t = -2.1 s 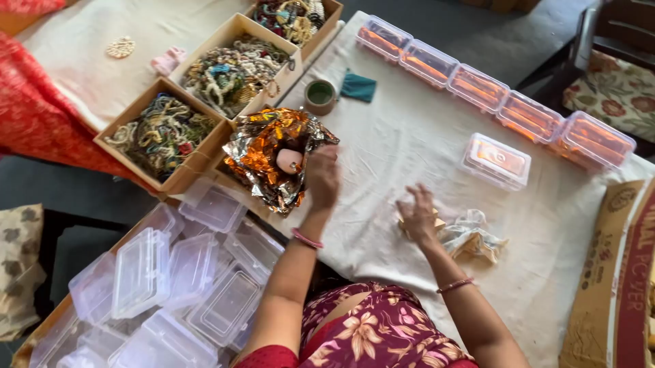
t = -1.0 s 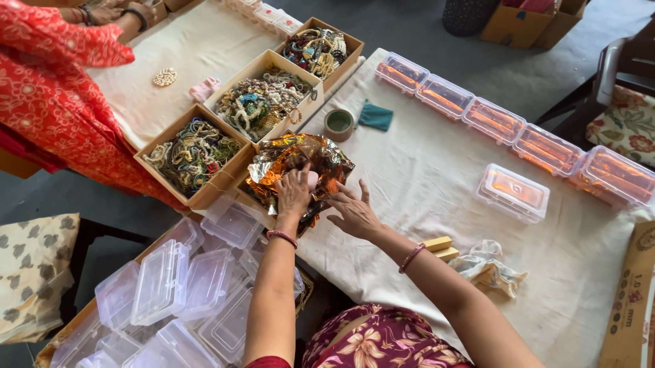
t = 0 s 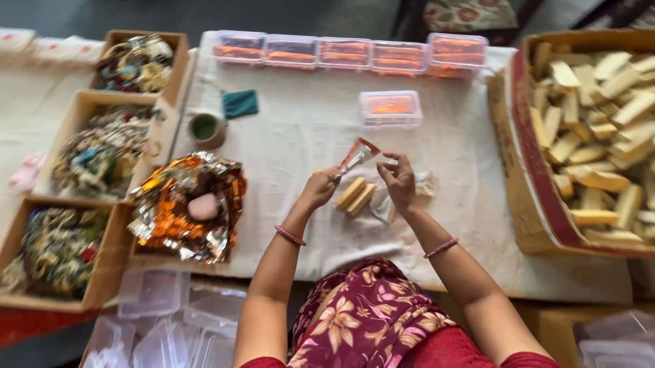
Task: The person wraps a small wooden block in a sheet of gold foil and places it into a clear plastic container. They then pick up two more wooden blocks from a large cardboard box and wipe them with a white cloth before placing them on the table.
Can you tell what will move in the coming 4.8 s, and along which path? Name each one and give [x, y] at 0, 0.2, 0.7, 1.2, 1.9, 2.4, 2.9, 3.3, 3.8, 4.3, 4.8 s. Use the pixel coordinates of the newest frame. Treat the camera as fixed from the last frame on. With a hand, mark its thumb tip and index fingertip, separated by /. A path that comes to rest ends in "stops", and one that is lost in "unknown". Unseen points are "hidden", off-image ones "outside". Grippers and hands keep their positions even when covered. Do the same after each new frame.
gold foil sheet: [355, 157] [350, 151] [331, 167] [349, 169] [357, 199] [361, 207] [359, 190] [364, 180] stops
small wooden block: [356, 196] [356, 196] [352, 202] [398, 170] [369, 194] [374, 201] [368, 214] [371, 202] [368, 190] [366, 190] [356, 193]
white cloth: [409, 196] [409, 196] [409, 196] [409, 196] [409, 196] [409, 196] [409, 196] [409, 196] [409, 196] [409, 170] [375, 183]
left hand: [338, 177]/[344, 173] [347, 170]/[354, 163] [339, 186]/[344, 186] [359, 187]/[360, 189] [352, 195]/[350, 179] [367, 212]/[365, 177] [366, 227]/[370, 196] [365, 212]/[370, 189] [364, 206]/[362, 182] [357, 202]/[353, 175] [358, 205]/[340, 171]
right hand: [379, 167]/[381, 156] [381, 206]/[378, 203] [367, 200]/[352, 180] [395, 188]/[400, 175] [375, 206]/[379, 192] [366, 210]/[373, 197] [381, 171]/[383, 185] [392, 173]/[396, 166] [375, 197]/[375, 187] [409, 177]/[410, 170] [366, 191]/[375, 189]

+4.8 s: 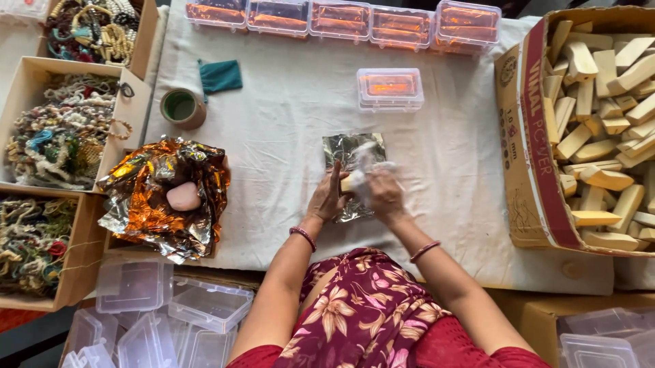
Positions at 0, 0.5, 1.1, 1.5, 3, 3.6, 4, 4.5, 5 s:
gold foil sheet: [354, 172] [354, 172] [354, 172] [354, 172] [353, 157] stops
white cloth: [368, 169] [355, 164] [361, 167] [434, 163] stops
left hand: [351, 195]/[334, 160] [340, 193]/[336, 159] [346, 195]/[337, 160] [351, 195]/[354, 177] [352, 167]/[346, 168] [357, 192]/[353, 174] [351, 189]/[349, 173] [356, 183]/[352, 142] [356, 186]/[358, 147]
right hand: [361, 181]/[369, 178] [343, 190]/[342, 179] [357, 184]/[358, 176] [373, 215]/[372, 194] [367, 185]/[361, 170] [367, 186]/[362, 169] [363, 189]/[361, 171] [364, 176]/[363, 164] [363, 165]/[361, 158]

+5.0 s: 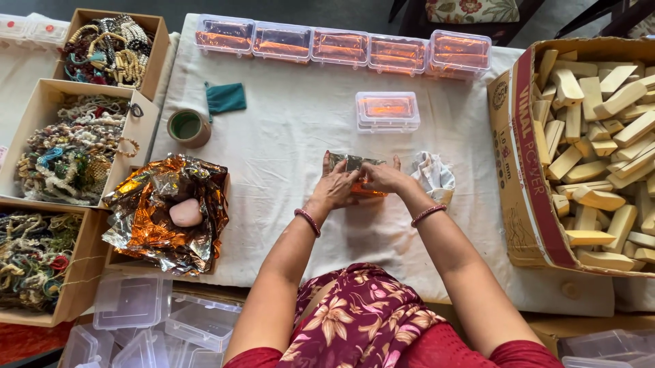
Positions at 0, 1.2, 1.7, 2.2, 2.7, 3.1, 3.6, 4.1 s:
gold foil sheet: [357, 178] [362, 189] [363, 190] [354, 191] [350, 190] [358, 191] [364, 193] [380, 186]
left hand: [356, 205]/[359, 167] [351, 182]/[353, 149] [348, 181]/[352, 152] [349, 183]/[348, 181] [333, 186]/[333, 189] [352, 207]/[354, 183] [347, 194]/[353, 183] [375, 187]/[372, 182]
right hand: [364, 184]/[362, 177] [365, 187]/[366, 170] [366, 183]/[368, 178] [365, 193]/[367, 188] [373, 196]/[368, 183] [372, 197]/[368, 182] [371, 204]/[382, 192] [387, 193]/[386, 181]

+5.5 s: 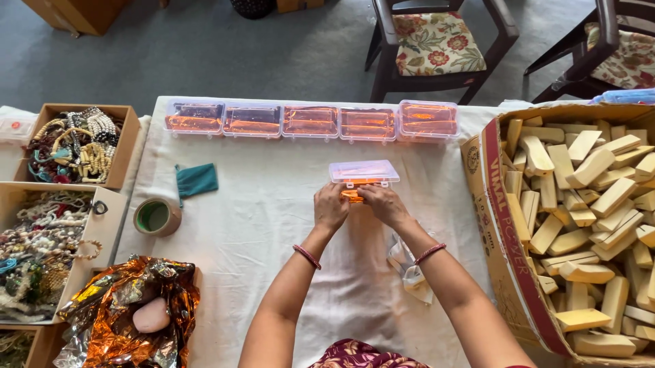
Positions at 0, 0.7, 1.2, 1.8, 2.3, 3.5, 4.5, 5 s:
white cloth: [409, 268] [409, 268] [409, 268] [409, 268] [409, 268] [409, 268] [409, 268] [416, 253]
clear plastic container: [363, 179] [363, 184] [364, 183] [370, 119] [381, 123] stops
small wooden block: hidden hidden hidden hidden hidden hidden [368, 254] [345, 263]
small wooden block: hidden hidden hidden hidden hidden hidden [426, 325] [387, 343]
left hand: [344, 198]/[345, 186] [340, 204]/[329, 192] [344, 220]/[326, 194] [337, 215]/[327, 194] [340, 219]/[327, 202] [347, 280]/[335, 251] [341, 272]/[325, 236] [361, 301]/[351, 277]
right hand: [365, 200]/[358, 189] [366, 211]/[365, 205] [371, 204]/[364, 194] [372, 139]/[367, 133] [362, 194]/[358, 178] [574, 216]/[622, 199] [382, 269]/[385, 251] [412, 277]/[414, 259]

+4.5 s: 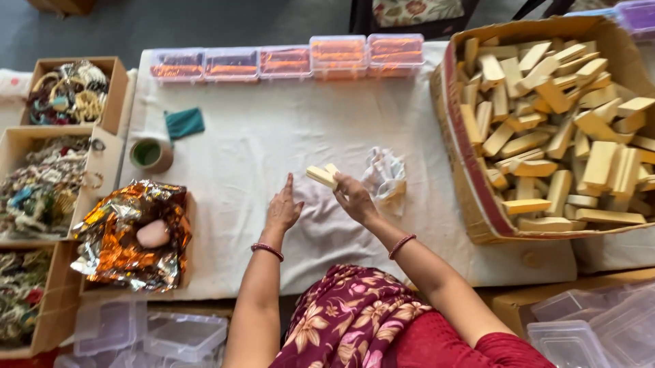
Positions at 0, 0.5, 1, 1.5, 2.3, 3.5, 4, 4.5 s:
white cloth: [385, 179] [371, 182] [310, 192] [302, 198] [301, 193] [296, 195] [304, 195] [295, 206]
small wooden block: [321, 178] [306, 194] [301, 205] [298, 206] [294, 208] [310, 195] [300, 205] [311, 196]
small wooden block: [335, 173] [304, 191] stops
left hand: [303, 204]/[287, 174] [322, 224]/[312, 207] [301, 193]/[306, 195] [291, 195]/[298, 198] [282, 193]/[300, 200] [291, 194]/[299, 199] stops
right hand: [335, 189]/[337, 175] [369, 203]/[370, 188] [313, 202]/[312, 195] [311, 195]/[304, 186] [303, 200]/[301, 194] [303, 203]/[293, 199] [312, 198]/[310, 188] [307, 208]/[296, 204]

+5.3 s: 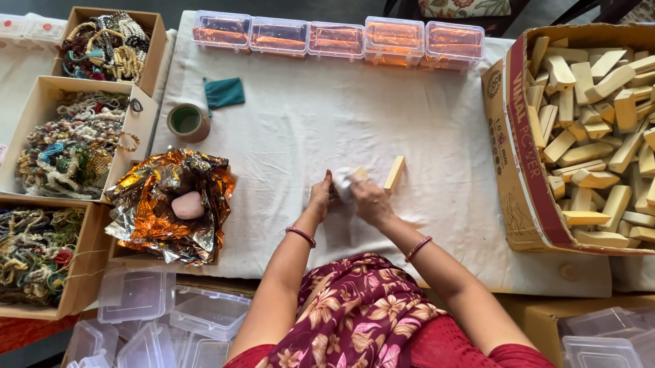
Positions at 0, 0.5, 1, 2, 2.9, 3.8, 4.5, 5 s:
white cloth: [344, 183] [358, 171] [351, 181] [349, 172] [348, 176] [414, 151] [373, 181] [356, 178]
small wooden block: [355, 177] [349, 185] [342, 190] [342, 183] [356, 173] [345, 180] [342, 171] [342, 171]
small wooden block: [394, 174] [394, 174] [394, 174] [394, 174] [394, 174] [394, 174] [372, 197] [375, 185]
left hand: [329, 170]/[343, 180] [336, 176]/[342, 184] [341, 187]/[347, 180] [332, 179]/[340, 193] [344, 193]/[343, 180] [333, 175]/[328, 164] [366, 199]/[367, 192] [355, 192]/[359, 188]
right hand: [357, 181]/[358, 182] [359, 180]/[356, 167] [368, 181]/[361, 164] [350, 183]/[338, 175] [356, 191]/[346, 186] [413, 164]/[402, 148] [374, 183]/[373, 178] [363, 198]/[355, 189]

